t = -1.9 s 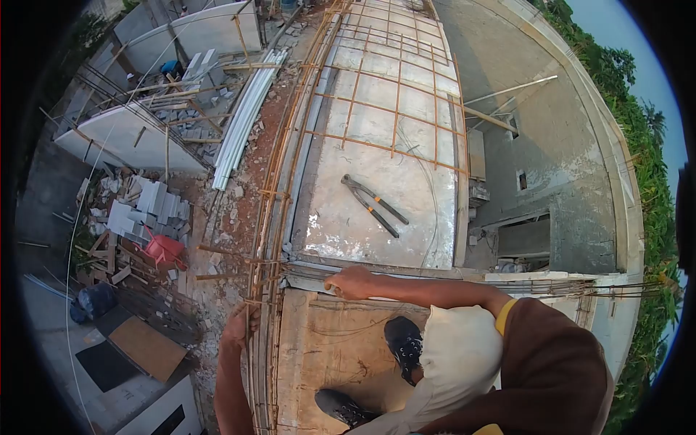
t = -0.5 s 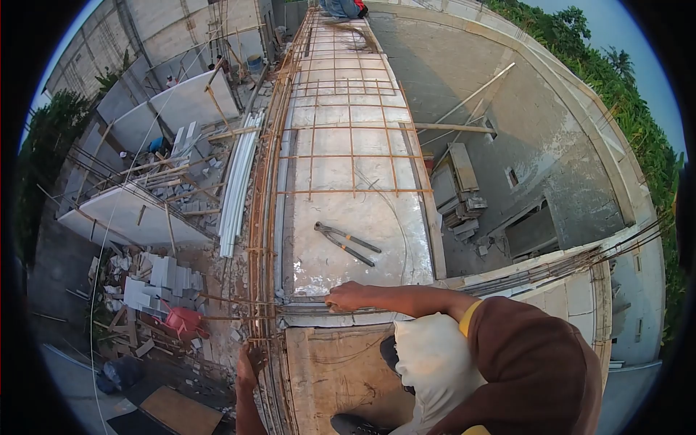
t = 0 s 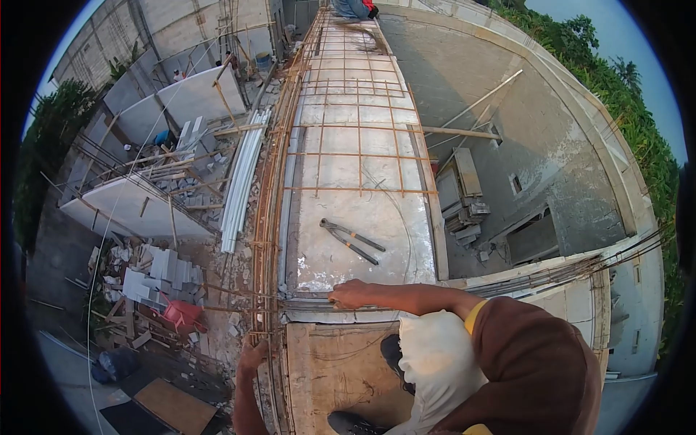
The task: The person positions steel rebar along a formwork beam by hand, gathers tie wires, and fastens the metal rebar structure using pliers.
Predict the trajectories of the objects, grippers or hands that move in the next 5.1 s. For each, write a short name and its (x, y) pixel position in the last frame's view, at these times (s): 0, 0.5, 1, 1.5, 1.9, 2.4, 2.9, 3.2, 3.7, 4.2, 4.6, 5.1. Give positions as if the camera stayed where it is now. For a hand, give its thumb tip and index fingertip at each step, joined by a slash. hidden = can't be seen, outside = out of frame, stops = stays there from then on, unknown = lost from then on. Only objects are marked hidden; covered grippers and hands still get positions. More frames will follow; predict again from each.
right hand: (337, 309)/(333, 301) (325, 302)/(317, 296) outside (304, 432)/(300, 427) (310, 429)/(293, 427) (303, 426)/(287, 424) (298, 427)/(288, 425) (294, 423)/(281, 422) (290, 421)/(279, 418) (290, 422)/(286, 419) (297, 423)/(291, 420) (296, 423)/(292, 420)

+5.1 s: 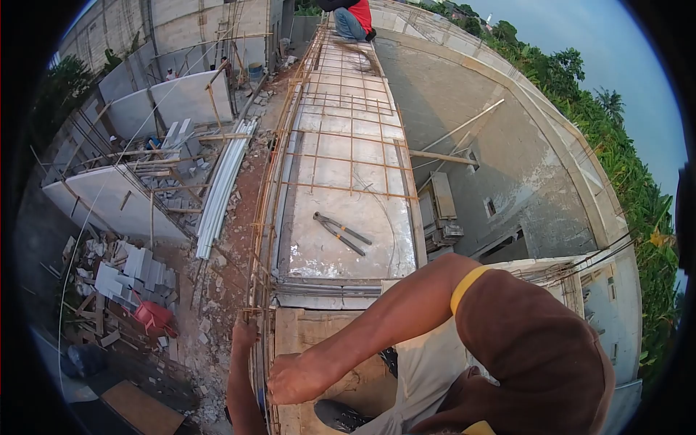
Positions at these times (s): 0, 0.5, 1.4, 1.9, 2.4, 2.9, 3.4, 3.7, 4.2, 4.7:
right hand: (295, 391)/(290, 390) (297, 394)/(283, 396) (293, 394)/(277, 397) (295, 394)/(277, 398) (296, 394)/(280, 397) (296, 395)/(283, 397) (293, 393)/(275, 392) (312, 274)/(301, 264) (346, 252)/(339, 248) (366, 323)/(359, 319)

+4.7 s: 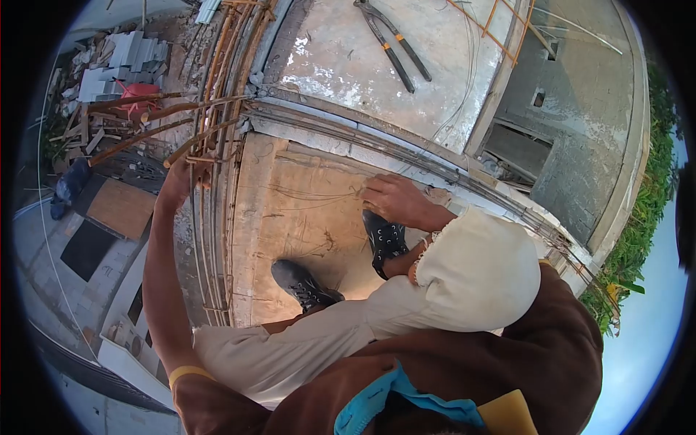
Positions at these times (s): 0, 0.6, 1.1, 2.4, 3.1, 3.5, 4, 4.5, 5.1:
long rusty rebar cage: (217, 136) (213, 139) (209, 147) stops
thin tie wire: (315, 197) (310, 216) (194, 295) (225, 305) (273, 270) (280, 316) (282, 373) (277, 335) hidden
left hand: (207, 153)/(211, 154) (186, 170)/(193, 157) (134, 287)/(149, 241) (50, 294)/(44, 272) (143, 304)/(153, 293) (133, 393)/(122, 383) (143, 420)/(124, 406) (90, 385)/(79, 357) (156, 206)/(155, 190)
right hand: (371, 206)/(365, 196) (362, 208)/(354, 202) (259, 305)/(237, 272) (484, 47)/(508, 11) (360, 69)/(336, 78) (469, 62)/(477, 52) (473, 37)/(497, 28) (427, 109)/(426, 73) unknown

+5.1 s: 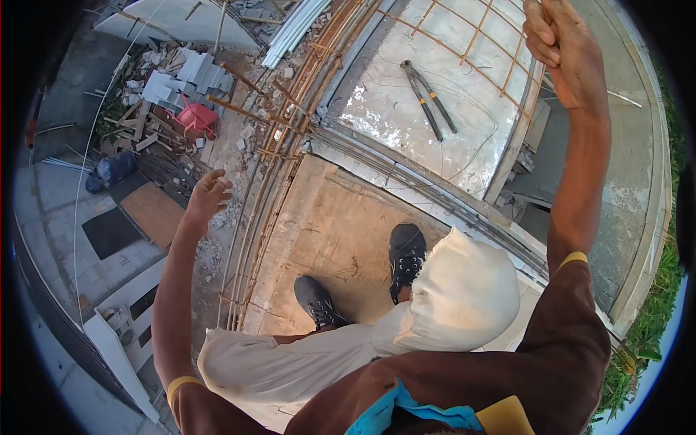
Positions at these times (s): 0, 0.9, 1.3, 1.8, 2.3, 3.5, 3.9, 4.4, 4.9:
long rusty rebar cage: (283, 147) (284, 139) (283, 138) (286, 133) (288, 131) (288, 135) (283, 142) stops
thin tie wire: hidden hidden hidden (157, 206) (158, 211) (158, 218) (230, 207) hidden hidden
left hand: (222, 174)/(222, 166) (250, 148)/(272, 174) (244, 157)/(269, 180) (243, 153)/(271, 180) (242, 150)/(270, 177) (245, 151)/(273, 172) (246, 150)/(262, 180) (261, 168)/(274, 166) (256, 164)/(269, 176)
right hand: (555, 1)/outside (298, 131)/(301, 79) (282, 214)/(253, 189) (280, 224)/(271, 208) (282, 234)/(271, 221) (273, 244)/(280, 227) (268, 246)/(269, 222) (205, 188)/(241, 147) (244, 68)/(252, 55)

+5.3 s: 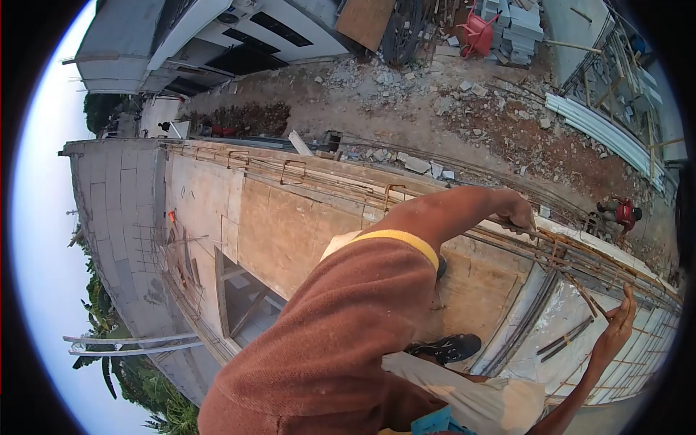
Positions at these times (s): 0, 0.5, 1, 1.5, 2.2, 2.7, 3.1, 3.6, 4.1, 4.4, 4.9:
black pliers with orange bands: (567, 338) (567, 338) (567, 338) (567, 338) (567, 338) (573, 344) (607, 363) (602, 423) outside (590, 430) (634, 375)
thin tie wire: hidden hidden hidden hidden (535, 388) (544, 367) (583, 370) (588, 350) (590, 374) hidden (580, 376)
left hand: (528, 231)/(528, 237) (534, 232)/(532, 241) (539, 234)/(523, 238) (541, 242)/(529, 243) (532, 230)/(528, 228) (550, 174)/(546, 170) (554, 148)/(550, 143) (564, 137)/(560, 132) (653, 272)/(649, 270) (624, 401)/(634, 373) unknown
right hand: (626, 301)/(629, 285) (626, 304)/(628, 287) (627, 299)/(628, 285) (642, 329)/(643, 313) (578, 356)/(585, 357) (571, 354)/(567, 358) (581, 396)/(577, 396) outside outside outside (571, 420)/(571, 399)

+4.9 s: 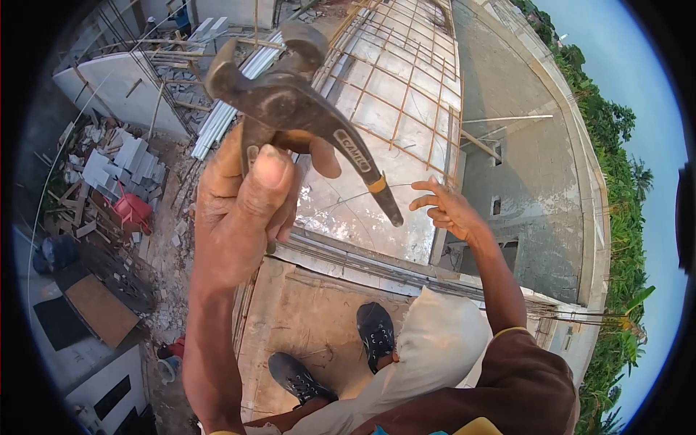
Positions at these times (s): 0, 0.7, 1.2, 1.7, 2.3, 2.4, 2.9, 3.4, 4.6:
thin tie wire: (375, 190) (419, 157) (504, 91) hidden hidden hidden hidden hidden hidden
right hand: (442, 177)/(420, 179) (514, 137)/(515, 132) unknown

